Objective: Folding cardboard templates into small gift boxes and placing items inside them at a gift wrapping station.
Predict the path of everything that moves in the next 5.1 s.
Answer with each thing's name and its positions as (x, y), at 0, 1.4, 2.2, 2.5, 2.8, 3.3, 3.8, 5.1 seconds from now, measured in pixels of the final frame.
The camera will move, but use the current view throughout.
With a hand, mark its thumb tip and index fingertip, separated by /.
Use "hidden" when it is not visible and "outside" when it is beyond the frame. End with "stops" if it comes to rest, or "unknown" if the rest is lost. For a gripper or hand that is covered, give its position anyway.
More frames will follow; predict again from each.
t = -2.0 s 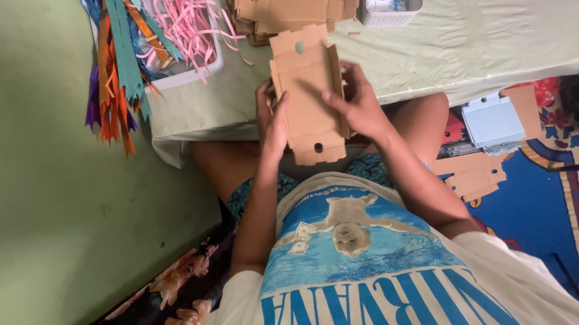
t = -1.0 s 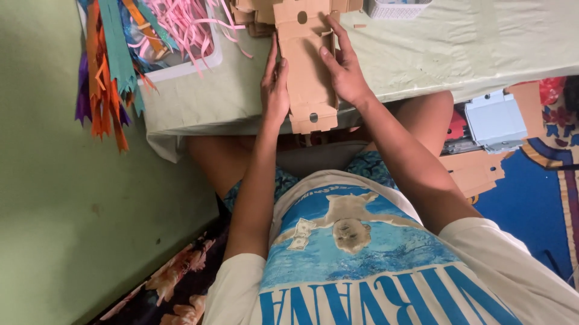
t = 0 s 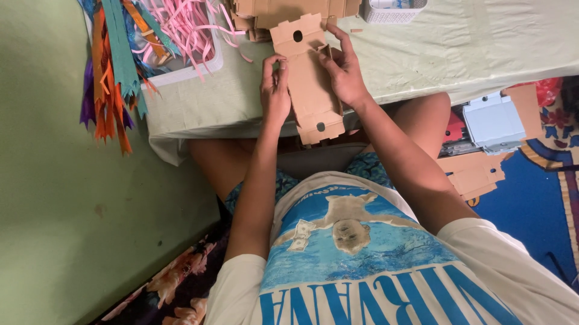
left hand: (283, 64)/(287, 61) (293, 68)/(284, 49) (275, 64)/(264, 54) (278, 66)/(274, 59) (272, 61)/(274, 57) (278, 64)/(284, 65) (280, 64)/(282, 71) (282, 66)/(274, 59)
right hand: (321, 54)/(325, 24) (325, 57)/(318, 45) (331, 47)/(331, 40) (325, 54)/(323, 46) (334, 45)/(330, 45) (333, 45)/(326, 48) (323, 51)/(330, 63) (331, 47)/(332, 50)

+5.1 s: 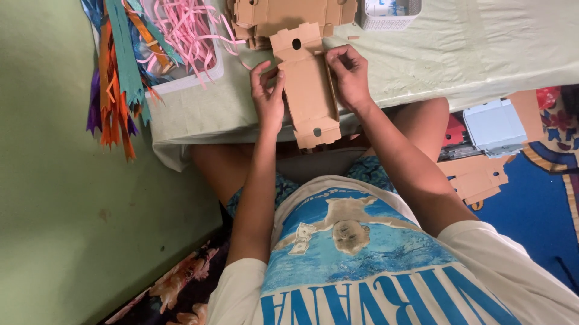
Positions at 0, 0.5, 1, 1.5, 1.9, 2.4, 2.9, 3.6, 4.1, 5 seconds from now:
red and brown cardboard box template: (307, 88) (307, 89) (309, 90) (312, 92) (311, 92) (312, 91) (315, 93) (312, 93) (312, 101) (316, 102)
left hand: (281, 74)/(273, 67) (279, 75)/(281, 68) (281, 74)/(262, 56) (282, 73)/(277, 67) (280, 71)/(277, 63) (279, 75)/(274, 60) (280, 76)/(280, 69) (278, 76)/(282, 68) (277, 77)/(286, 72) (289, 76)/(294, 75)
right hand: (329, 54)/(329, 58) (331, 55)/(326, 50) (329, 54)/(329, 37) (329, 54)/(323, 51) (333, 51)/(320, 51) (329, 54)/(325, 43) (328, 55)/(326, 56) (327, 57)/(320, 52) (334, 61)/(321, 60) (323, 69)/(322, 68)

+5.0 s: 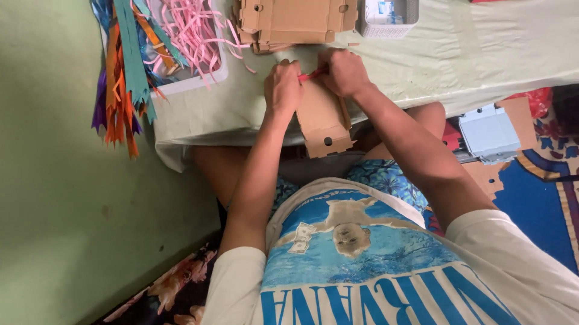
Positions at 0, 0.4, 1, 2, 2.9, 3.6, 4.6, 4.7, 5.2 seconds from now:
red and brown cardboard box template: (318, 106) (318, 103) (313, 110) (311, 103) (308, 95) (312, 95) (296, 61) (289, 57) (301, 57)
left hand: (291, 80)/(296, 79) (275, 81)/(255, 73) (308, 88)/(263, 77) (290, 76)/(291, 69) (282, 72)/(276, 65) (291, 76)/(281, 61) (265, 72)/(242, 48) (263, 73)/(239, 51) (291, 81)/(266, 55)
right hand: (324, 74)/(323, 73) (350, 61)/(358, 49) (325, 83)/(354, 58) (320, 74)/(312, 62) (327, 57)/(336, 51) (330, 59)/(324, 50) (325, 84)/(325, 85) (312, 92)/(323, 95) (335, 72)/(335, 35)

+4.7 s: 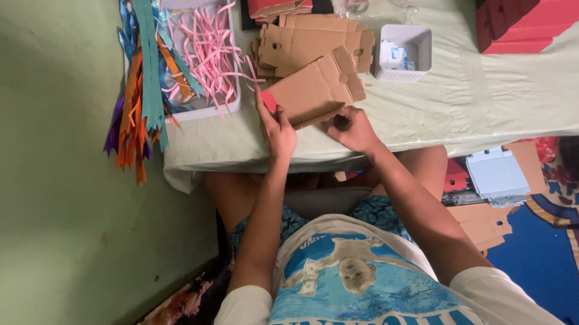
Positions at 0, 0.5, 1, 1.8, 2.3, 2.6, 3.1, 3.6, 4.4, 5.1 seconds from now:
red and brown cardboard box template: (304, 94) (316, 95) (327, 116) (325, 124) (325, 122) (325, 127) stops
left hand: (278, 108)/(257, 87) (304, 117)/(282, 91) (304, 117)/(291, 90) (304, 123)/(305, 101) (305, 119)/(303, 99) (304, 118)/(303, 105) (300, 113)/(291, 93) (303, 111)/(307, 109) (300, 112)/(292, 93) (298, 105)/(298, 107)
right hand: (325, 128)/(335, 132) (349, 111)/(350, 77) (344, 103)/(348, 73) (340, 106)/(340, 92) (341, 103)/(341, 91) (339, 106)/(340, 94) (355, 98)/(352, 85) (349, 94)/(342, 101) (350, 96)/(346, 85) (347, 100)/(339, 95)

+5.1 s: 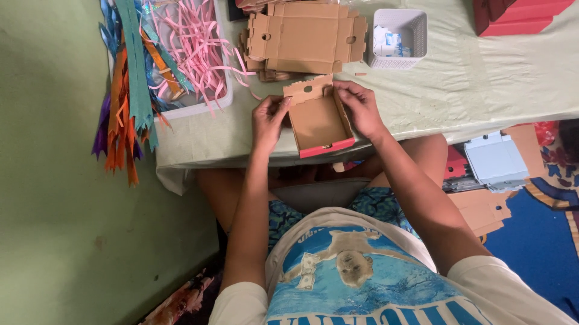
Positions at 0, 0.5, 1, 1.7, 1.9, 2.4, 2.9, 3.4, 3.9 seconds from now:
left hand: (290, 98)/(290, 100) (294, 101)/(291, 97) (297, 104)/(295, 98) (305, 111)/(297, 104) (306, 113)/(302, 103) (303, 108)/(303, 106) (291, 109)/(264, 98) (308, 114)/(275, 97) (299, 107)/(304, 101)
right hand: (341, 91)/(332, 85) (334, 94)/(334, 85) (331, 103)/(326, 92) (330, 105)/(329, 93) (330, 107)/(327, 95) (330, 102)/(332, 97) (347, 96)/(363, 75) (352, 103)/(358, 82) (333, 98)/(331, 100)

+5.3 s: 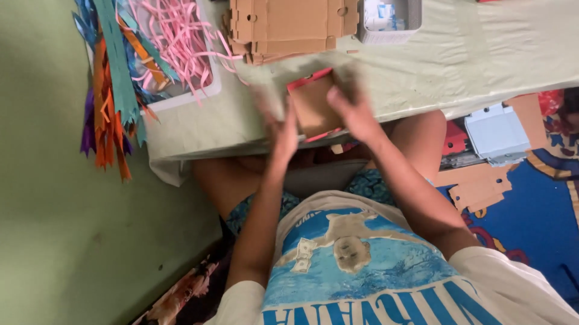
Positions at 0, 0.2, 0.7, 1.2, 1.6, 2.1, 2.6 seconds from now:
red and brown cardboard box template: (316, 106) (311, 111) (311, 120) (305, 81) (303, 87) (318, 83) (318, 90)
left hand: (287, 99)/(249, 88) (306, 104)/(266, 85) (297, 103)/(295, 73) (277, 95)/(263, 86) (297, 110)/(257, 91) (312, 111)/(276, 90) (312, 120)/(284, 100)
right hand: (336, 87)/(359, 63) (328, 100)/(339, 72) (329, 139)/(351, 126) (335, 113)/(356, 89) (315, 113)/(341, 76) (320, 114)/(352, 80) (321, 118)/(347, 95)

